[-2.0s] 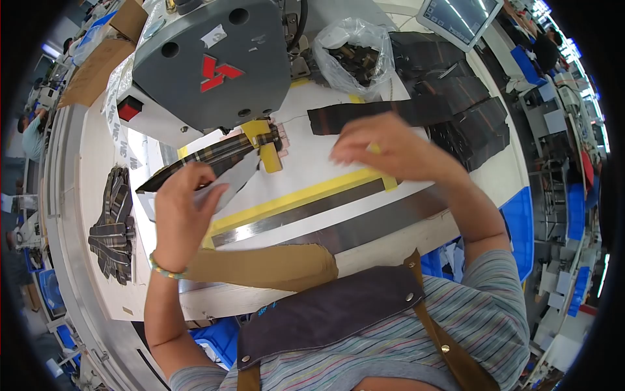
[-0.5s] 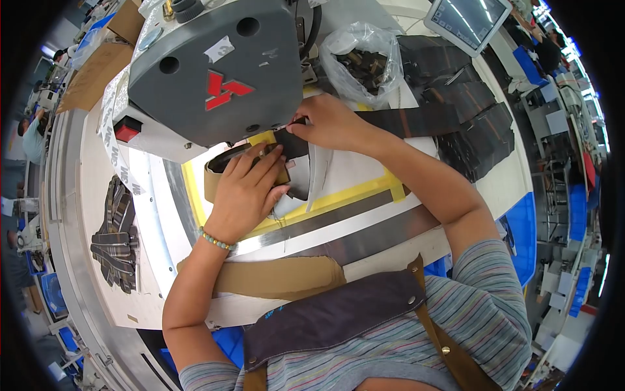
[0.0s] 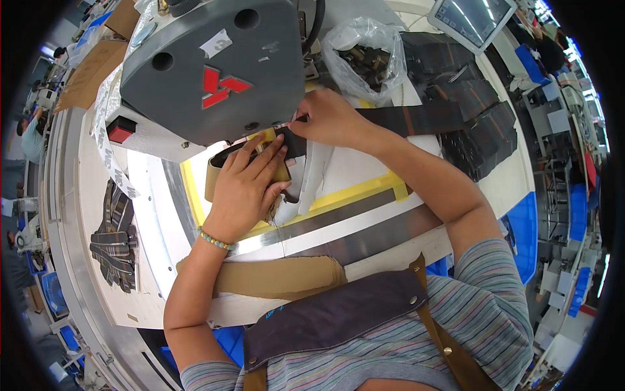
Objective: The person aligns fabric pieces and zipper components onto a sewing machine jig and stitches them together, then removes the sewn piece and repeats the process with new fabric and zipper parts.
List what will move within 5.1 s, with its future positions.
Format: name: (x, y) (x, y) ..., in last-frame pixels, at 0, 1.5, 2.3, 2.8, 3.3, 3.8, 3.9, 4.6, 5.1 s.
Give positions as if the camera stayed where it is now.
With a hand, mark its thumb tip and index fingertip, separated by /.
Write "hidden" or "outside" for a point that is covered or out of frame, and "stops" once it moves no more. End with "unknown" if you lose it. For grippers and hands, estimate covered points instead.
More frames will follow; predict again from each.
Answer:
left hand: (284, 185)/(282, 150) (266, 177)/(266, 149) (264, 166)/(262, 138) (258, 149)/(250, 129) (258, 156)/(250, 131) (265, 177)/(263, 150) (261, 167)/(259, 150) (276, 149)/(263, 156) (273, 147)/(262, 153)
right hand: (290, 129)/(294, 121) (317, 152)/(294, 156) (311, 140)/(290, 143) (304, 124)/(284, 118) (307, 129)/(287, 125) (320, 132)/(297, 119) (318, 144)/(292, 139) (306, 140)/(303, 127) (315, 139)/(303, 132)

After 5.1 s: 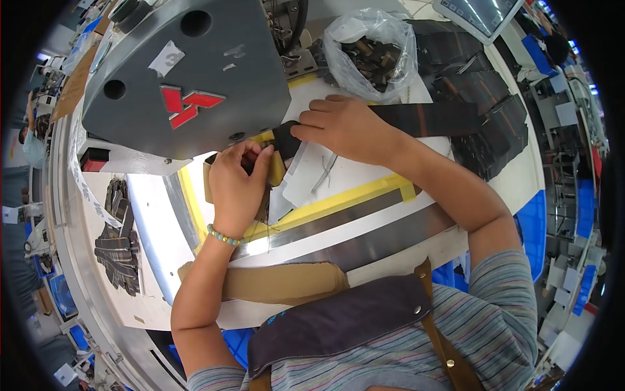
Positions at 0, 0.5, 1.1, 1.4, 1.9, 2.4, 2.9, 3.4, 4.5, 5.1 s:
left hand: (269, 149)/(258, 156) (272, 143)/(258, 158) (268, 141)/(258, 149) (270, 141)/(259, 152) (263, 142)/(256, 148) (267, 142)/(260, 154) (262, 148)/(259, 144) (275, 177)/(282, 145) (268, 188)/(281, 144) (281, 180)/(281, 142)
right hand: (313, 139)/(300, 133) (314, 159)/(289, 155) (312, 160)/(294, 155) (313, 159)/(292, 154) (312, 161)/(294, 157) (314, 159)/(294, 156) (312, 161)/(294, 156) (313, 157)/(296, 154) (317, 140)/(306, 137) (309, 157)/(291, 149)

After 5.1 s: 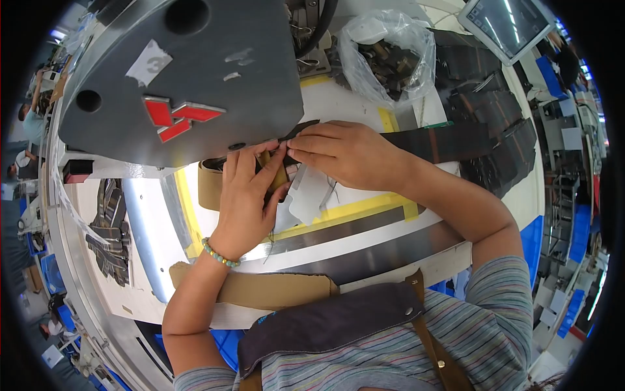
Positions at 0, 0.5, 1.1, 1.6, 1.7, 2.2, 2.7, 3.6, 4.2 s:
plaid, tan and white fabric assembly: (285, 184) (284, 182) (280, 186) (275, 191) (276, 191) (276, 189) (278, 186) (266, 167) (265, 181)
left hand: (281, 186)/(284, 147) (274, 185)/(283, 154) (279, 170)/(279, 132) (260, 186)/(253, 145) (263, 187)/(260, 145) (262, 194)/(262, 146) (260, 188)/(262, 141) (250, 165)/(251, 132) (250, 182)/(255, 135)
right hand: (313, 165)/(294, 155) (312, 161)/(296, 149) (313, 164)/(293, 154) (314, 161)/(292, 153) (314, 162)/(292, 154) (311, 164)/(292, 153) (311, 158)/(292, 148) (309, 141)/(292, 134) (311, 143)/(288, 133)

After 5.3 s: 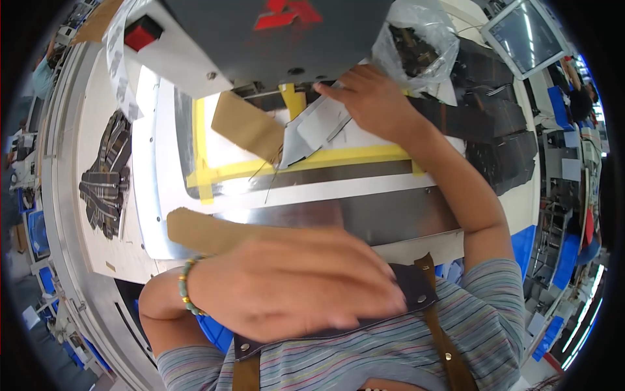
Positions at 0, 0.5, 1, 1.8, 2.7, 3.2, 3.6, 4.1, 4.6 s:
stack of tan fabric pieces: (234, 233) (234, 233) (238, 238) (269, 219) stops
left hand: (356, 329)/(382, 302) (342, 389)/outside (322, 275)/(332, 245) (307, 244)/(310, 214) (310, 264)/(311, 241) (270, 115)/(261, 92) (266, 114)/(258, 92) (258, 108)/(251, 90) (260, 109)/(252, 92)

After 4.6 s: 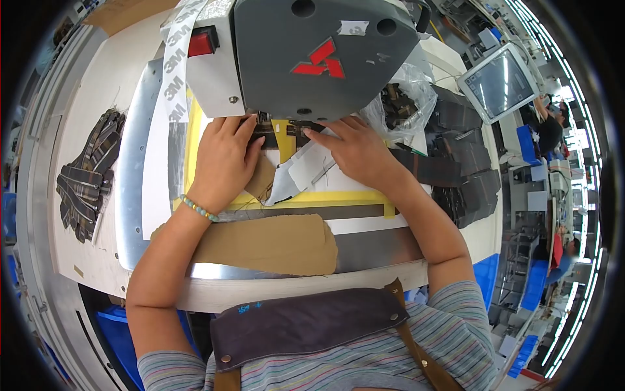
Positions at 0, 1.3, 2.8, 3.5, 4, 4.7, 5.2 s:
plaid, tan and white fabric assembly: (273, 166) (270, 181) (282, 222) (276, 224) (283, 232) (295, 234) (472, 236)
green-handled thread snips: (408, 149) (408, 149) (435, 124) (333, 155) (342, 155) (368, 139) (408, 147)
left hand: (256, 139)/(251, 121) (259, 140)/(253, 133) (262, 202)/(257, 194) (262, 207)/(255, 198) (269, 227)/(262, 213) (285, 234)/(277, 216) (363, 214)/(381, 177)
right hand: (334, 147)/(311, 133) (303, 146)/(302, 133) (443, 132)/(439, 119) (329, 177)/(325, 166) (344, 169)/(355, 159) (369, 148)/(375, 136) (506, 248)/(509, 224)

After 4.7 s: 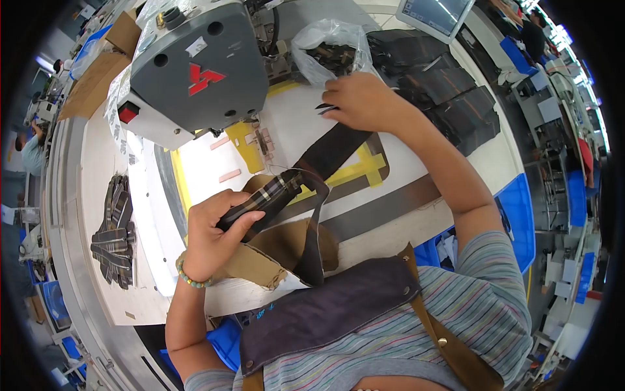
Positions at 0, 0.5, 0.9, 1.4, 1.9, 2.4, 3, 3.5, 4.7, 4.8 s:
plaid, tan and white fabric assembly: (271, 215) (450, 154) hidden hidden hidden hidden hidden hidden hidden hidden
dark fabric strip with orange stripes: (347, 137) (347, 137) (347, 137) (364, 132) (430, 91) hidden hidden hidden hidden hidden
green-handled thread snips: (329, 108) (371, 98) stops
stack of tan fabric pieces: (288, 246) (288, 246) (288, 246) (277, 248) (264, 224) (257, 226) stops
single tan fabric piece: hidden hidden hidden hidden hidden (260, 217) (252, 218) (234, 211) (197, 186) (201, 176)
left hand: (261, 218)/(251, 205) (315, 175)/(315, 135) (280, 207)/(282, 189) (292, 262)/(280, 211) (264, 220)/(253, 185) (257, 209)/(249, 197) (254, 209)/(256, 200) (226, 198)/(227, 193) (195, 175)/(196, 166) (198, 166)/(200, 163)
right hand: (324, 115)/(327, 102) (498, 154)/(489, 125) (486, 168)/(483, 141) (320, 157)/(322, 150) (435, 73)/(420, 63) (419, 70)/(411, 62) (317, 188)/(319, 183) (431, 304)/(394, 294) (294, 198)/(281, 186) (293, 201)/(285, 196)

